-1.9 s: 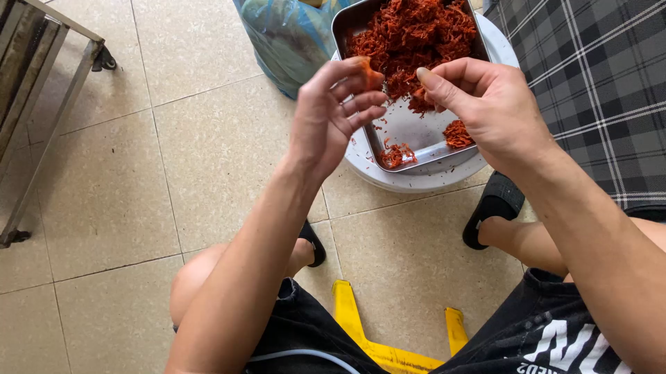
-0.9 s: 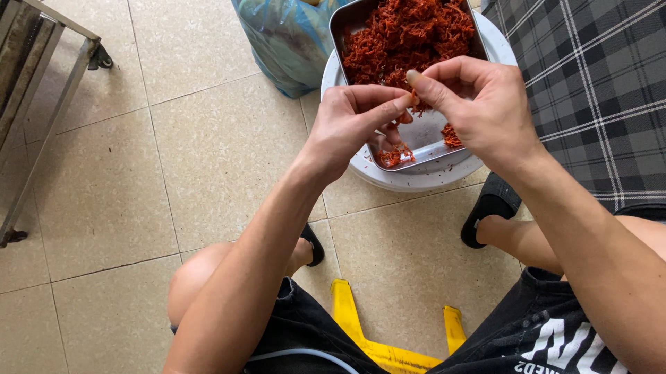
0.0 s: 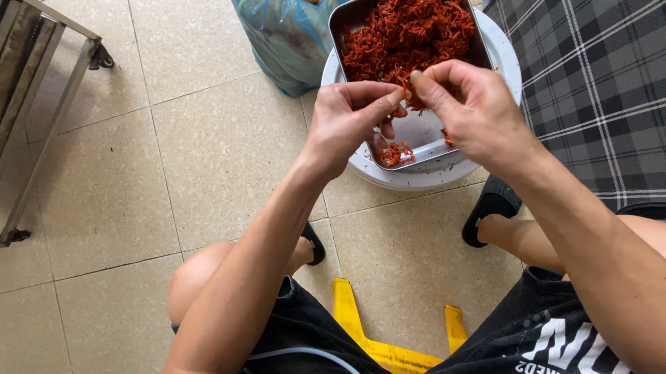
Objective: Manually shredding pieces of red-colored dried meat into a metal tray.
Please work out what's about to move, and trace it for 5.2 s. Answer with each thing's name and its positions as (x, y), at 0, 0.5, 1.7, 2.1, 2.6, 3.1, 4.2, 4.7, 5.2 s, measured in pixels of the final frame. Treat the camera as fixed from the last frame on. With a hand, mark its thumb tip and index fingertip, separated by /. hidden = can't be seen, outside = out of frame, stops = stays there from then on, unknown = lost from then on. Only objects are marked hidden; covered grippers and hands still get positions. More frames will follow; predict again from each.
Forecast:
red dried meat piece: (408, 95) (410, 98) (392, 93) (388, 92) (395, 88) (398, 88) (406, 85) (396, 88) (404, 98)
left hand: (398, 93)/(404, 95) (402, 102)/(410, 99) (388, 83)/(391, 57) (374, 76)/(371, 49) (387, 78)/(391, 56) (381, 75)/(383, 58) (394, 91)/(401, 89) (388, 92)/(391, 88) (401, 103)/(401, 96)
right hand: (416, 82)/(410, 95) (410, 88)/(412, 95) (408, 97)/(409, 106) (404, 94)/(408, 101) (406, 92)/(406, 95) (411, 86)/(411, 87) (428, 73)/(427, 78) (414, 95)/(425, 101) (409, 95)/(407, 96)

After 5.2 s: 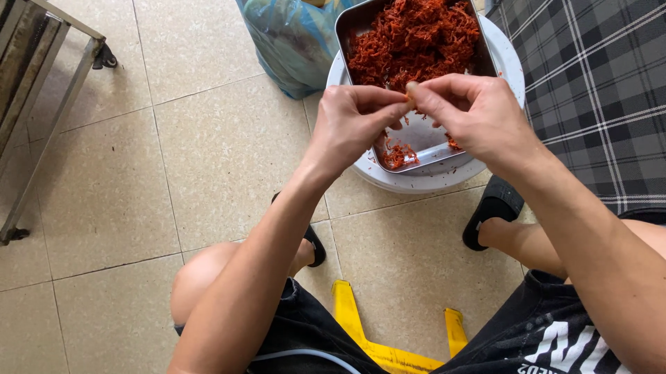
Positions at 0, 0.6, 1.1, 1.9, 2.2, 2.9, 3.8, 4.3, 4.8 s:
red dried meat piece: (409, 100) (388, 100) (410, 96) (414, 98) (416, 101) (376, 77) (395, 79) (413, 96) (388, 79)
left hand: (406, 105)/(406, 98) (373, 79)/(394, 76) (406, 99)/(415, 69) (406, 98)/(416, 84) (407, 99)/(418, 92) (368, 75)/(375, 75) (383, 79)/(393, 74) (407, 100)/(415, 92) (377, 79)/(386, 76)
right hand: (414, 97)/(412, 98) (420, 105)/(416, 101) (416, 94)/(412, 98) (421, 88)/(417, 90) (420, 89)/(417, 100) (430, 80)/(420, 92) (442, 71)/(439, 76) (420, 87)/(416, 94) (458, 57)/(454, 62)

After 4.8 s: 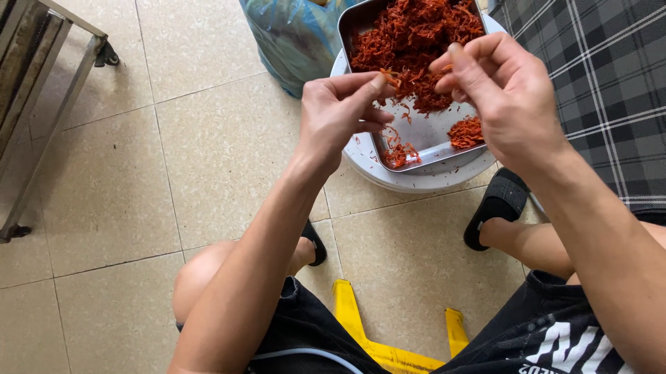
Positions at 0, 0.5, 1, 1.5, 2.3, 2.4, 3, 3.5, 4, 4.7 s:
red dried meat piece: (388, 78) (415, 98) (401, 89) (407, 95) (410, 94) (404, 91) (411, 83) (412, 91) (412, 94) (396, 86)
left hand: (378, 77)/(386, 75) (402, 95)/(413, 91) (389, 83)/(397, 81) (406, 93)/(413, 91) (404, 92)/(408, 90) (399, 90)/(403, 89) (407, 87)/(415, 80) (409, 94)/(418, 86) (406, 94)/(414, 88) (390, 84)/(394, 83)
right hand: (458, 55)/(455, 61) (423, 84)/(423, 93) (434, 78)/(425, 86) (415, 93)/(413, 96) (424, 84)/(417, 93) (438, 73)/(428, 89) (420, 86)/(412, 94) (419, 87)/(415, 95) (419, 90)/(414, 95) (439, 71)/(428, 81)

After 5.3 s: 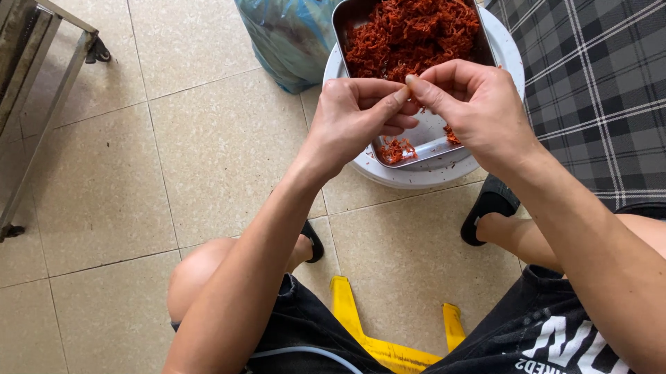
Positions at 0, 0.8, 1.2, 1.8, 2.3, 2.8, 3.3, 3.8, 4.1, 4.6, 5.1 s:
clump of red dried meat strips: hidden hidden hidden hidden hidden hidden hidden (373, 78) (379, 86) (374, 79) (403, 65)
left hand: (404, 90)/(412, 93) (392, 88)/(398, 87) (393, 95)/(402, 95) (402, 135)/(387, 137) (385, 99)/(373, 103) (384, 101)/(378, 109) (376, 79)/(373, 89) (365, 41)/(396, 55) (366, 46)/(390, 62) (357, 43)/(381, 68) (387, 52)/(400, 75)
right hand: (415, 85)/(411, 89) (426, 77)/(417, 90) (422, 91)/(422, 80) (423, 119)/(418, 106) (418, 156)/(398, 159) (402, 102)/(399, 77) (382, 84)/(380, 72) (373, 88)/(372, 69) (380, 72)/(384, 60) (401, 54)/(403, 48) (421, 42)/(417, 38)

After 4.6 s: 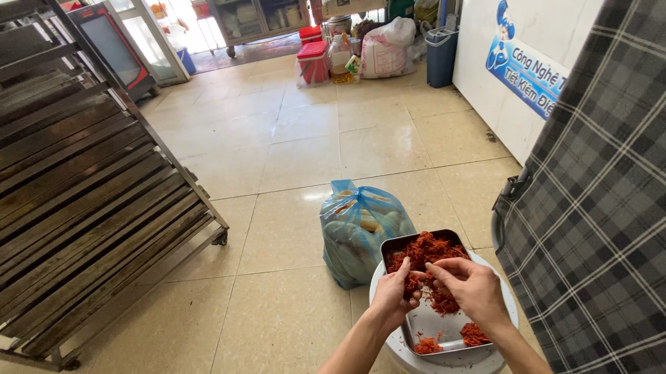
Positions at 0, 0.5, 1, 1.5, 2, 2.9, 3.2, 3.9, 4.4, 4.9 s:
clump of red dried meat strips: (415, 280) (434, 277) (438, 287) (435, 278) (443, 290) (418, 270) (426, 270) (433, 276) (425, 265) (430, 276)
left hand: (406, 257)/(420, 275) (424, 267)/(432, 283) (433, 283)/(438, 281) (427, 281)/(432, 275) (433, 289)/(439, 283) (408, 268)/(416, 268) (414, 268)/(421, 270) (424, 275)/(432, 276) (416, 264)/(419, 259) (426, 275)/(427, 272)
right hand: (433, 270)/(435, 267) (445, 267)/(444, 264) (447, 264)/(445, 261) (440, 275)/(436, 272) (447, 267)/(447, 274) (445, 271)/(446, 276) (442, 281)/(443, 280) (440, 278)/(437, 287) (435, 298)/(433, 297) (440, 291)/(442, 289)

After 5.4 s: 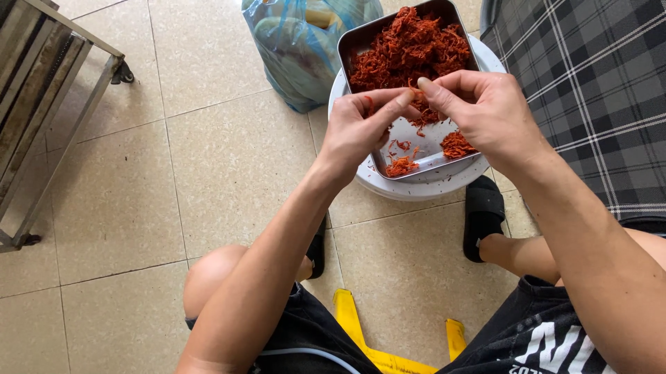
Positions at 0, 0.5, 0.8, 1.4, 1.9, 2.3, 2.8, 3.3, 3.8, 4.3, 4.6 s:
clump of red dried meat strips: (414, 93) (421, 91) (417, 89) (414, 91) (391, 90) (409, 148) (390, 128) (396, 141) (406, 115) (399, 99) (408, 106)
left hand: (402, 96)/(413, 95) (413, 102)/(417, 92) (410, 98)/(414, 87) (412, 98)/(412, 88) (392, 97)/(395, 89) (405, 146)/(389, 154) (401, 130)/(395, 137) (395, 136)/(395, 145) (399, 117)/(401, 118) (391, 97)/(397, 97) (403, 106)/(409, 103)
right hand: (423, 89)/(420, 98) (427, 83)/(422, 92) (428, 84)/(420, 94) (424, 90)/(417, 98) (425, 97)/(419, 104) (423, 137)/(423, 129) (413, 142)/(414, 134) (415, 140)/(413, 132) (412, 115)/(414, 117) (423, 97)/(424, 99) (413, 101)/(411, 99)

